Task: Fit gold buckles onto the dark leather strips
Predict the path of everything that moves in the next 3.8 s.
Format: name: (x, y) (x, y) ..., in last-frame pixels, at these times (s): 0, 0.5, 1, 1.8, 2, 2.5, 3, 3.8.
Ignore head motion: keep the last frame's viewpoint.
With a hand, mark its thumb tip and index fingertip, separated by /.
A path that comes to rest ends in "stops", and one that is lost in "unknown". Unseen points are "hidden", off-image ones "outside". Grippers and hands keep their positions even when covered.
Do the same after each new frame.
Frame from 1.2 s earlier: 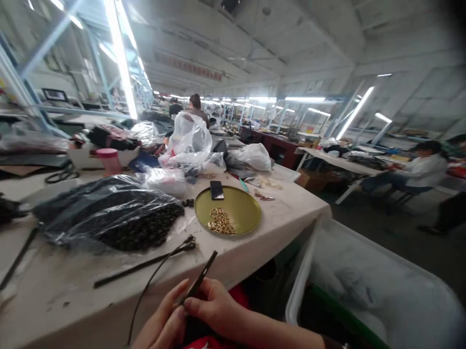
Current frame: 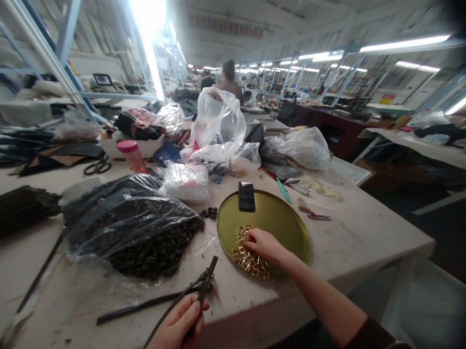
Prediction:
dark leather strip: (202, 293) (176, 305) (161, 317) (168, 329) (178, 328) (178, 333) (178, 335) (175, 339)
gold buckle: hidden (222, 248) (182, 300) (180, 333) (189, 337) (191, 337) (191, 330) (188, 335)
left hand: (204, 299)/(208, 310) (182, 301)/(188, 305) (175, 308)/(173, 320) (183, 327)/(189, 325) (191, 332)/(196, 332) (190, 334)/(195, 338) (189, 337)/(195, 329) (191, 338)/(195, 336)
right hand: (249, 244)/(251, 245) (221, 249)/(220, 247) (187, 311)/(181, 309) (178, 335)/(188, 327) (187, 339)/(194, 335) (194, 346)/(190, 339) (193, 335)/(191, 326) (192, 333)/(187, 335)

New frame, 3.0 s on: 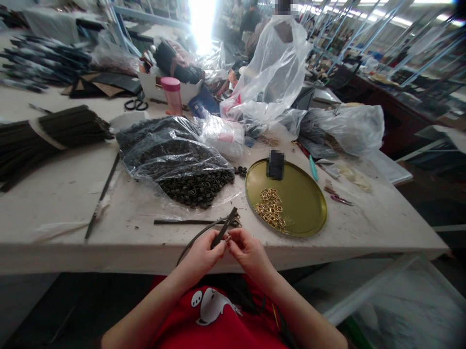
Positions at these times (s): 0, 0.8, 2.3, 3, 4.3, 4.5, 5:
dark leather strip: (218, 239) (218, 240) (216, 242) (218, 241) (230, 241) (230, 241) (218, 245)
left hand: (227, 242)/(229, 240) (231, 241)/(232, 242) (226, 244)/(230, 242) (226, 241)/(228, 247) (227, 253)/(227, 259) (226, 250)/(224, 257) (224, 244)/(219, 252)
right hand: (229, 242)/(227, 238) (231, 240)/(228, 239) (228, 246)/(228, 247) (229, 241)/(233, 240) (229, 243)/(229, 243) (229, 244)/(229, 243) (236, 247)/(225, 240)

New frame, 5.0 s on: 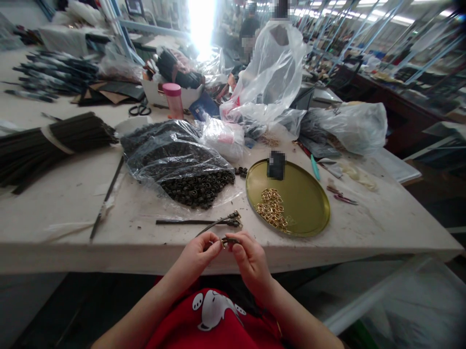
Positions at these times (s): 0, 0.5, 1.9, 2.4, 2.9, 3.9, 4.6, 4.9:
dark leather strip: (217, 243) (214, 252) (214, 256) (215, 253) (219, 246) (219, 250) (215, 250) (214, 250)
gold buckle: (224, 241) (220, 251) (225, 255) (225, 252) (222, 245) stops
left hand: (223, 243)/(219, 251) (222, 249)/(218, 259) (223, 255)/(220, 264) (224, 252)/(222, 260) (220, 246)/(222, 253) (225, 251)/(230, 249) (228, 249)/(228, 249) (226, 247)/(226, 248)
right hand: (234, 245)/(224, 238) (222, 260)/(222, 256) (227, 257)/(232, 258) (229, 251)/(231, 246) (226, 253)/(224, 243) (234, 251)/(229, 246) (232, 252)/(225, 240) (226, 258)/(224, 239)

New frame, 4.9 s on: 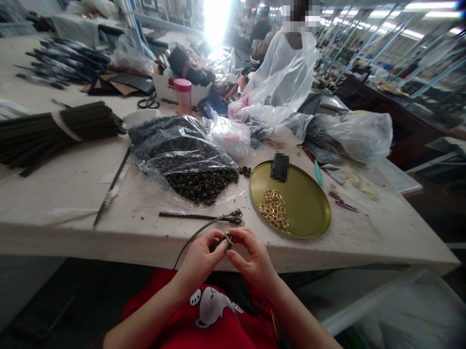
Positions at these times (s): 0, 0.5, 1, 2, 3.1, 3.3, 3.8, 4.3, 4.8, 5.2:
dark leather strip: (218, 243) (220, 244) (225, 242) (227, 245) (227, 250) (229, 251) (226, 246) (222, 248) (222, 245) (226, 244)
gold buckle: (229, 239) (230, 240) (231, 241) (233, 246) (232, 248) (231, 251) (232, 244) stops
left hand: (230, 241)/(229, 243) (229, 243)/(231, 244) (229, 241)/(230, 247) (232, 247)/(229, 254) (232, 247)/(225, 256) (234, 249)/(230, 256) (234, 247)/(233, 249) (230, 248)/(231, 251) stops
right hand: (229, 252)/(228, 233) (231, 248)/(230, 236) (233, 247)/(231, 238) (237, 248)/(231, 241) (238, 252)/(230, 248) (238, 252)/(228, 248) (239, 237)/(234, 238) (236, 237)/(236, 237) (233, 240)/(232, 237) (236, 237)/(230, 239)

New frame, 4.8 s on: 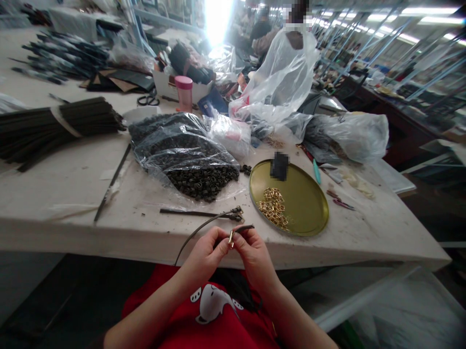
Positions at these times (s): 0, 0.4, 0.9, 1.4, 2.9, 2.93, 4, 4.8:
dark leather strip: (224, 239) (227, 238) (223, 238) (220, 244) (226, 238) (226, 238) (231, 245) (227, 234)
right hand: (235, 235)/(234, 232) (237, 232)/(231, 234) (241, 242)/(228, 234) (229, 251)/(225, 249) (233, 244)/(229, 232) (233, 244)/(229, 232) (243, 238)/(244, 231) (230, 217)/(229, 217)

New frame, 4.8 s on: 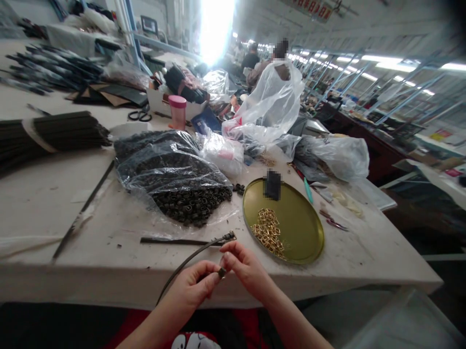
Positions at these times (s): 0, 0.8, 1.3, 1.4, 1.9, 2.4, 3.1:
dark leather strip: (219, 274) (214, 247) (210, 267) (212, 268) (211, 274) (213, 280) (216, 287)
gold buckle: (224, 269) (218, 248) (219, 262) (219, 264) (220, 269) (220, 274) (222, 281)
small dark leather loop: hidden (223, 232) (226, 261) (225, 264) (226, 269) (223, 275) (226, 279)
left hand: (223, 274)/(222, 280) (216, 250)/(216, 255) (216, 267)/(222, 271) (217, 268)/(223, 273) (217, 273)/(221, 282) (214, 281)/(218, 283) (219, 288)/(219, 298)
right hand: (223, 252)/(222, 249) (226, 232)/(222, 234) (226, 254)/(219, 258) (224, 258)/(218, 263) (230, 272)/(215, 260) (222, 272)/(212, 268) (225, 285)/(223, 276)

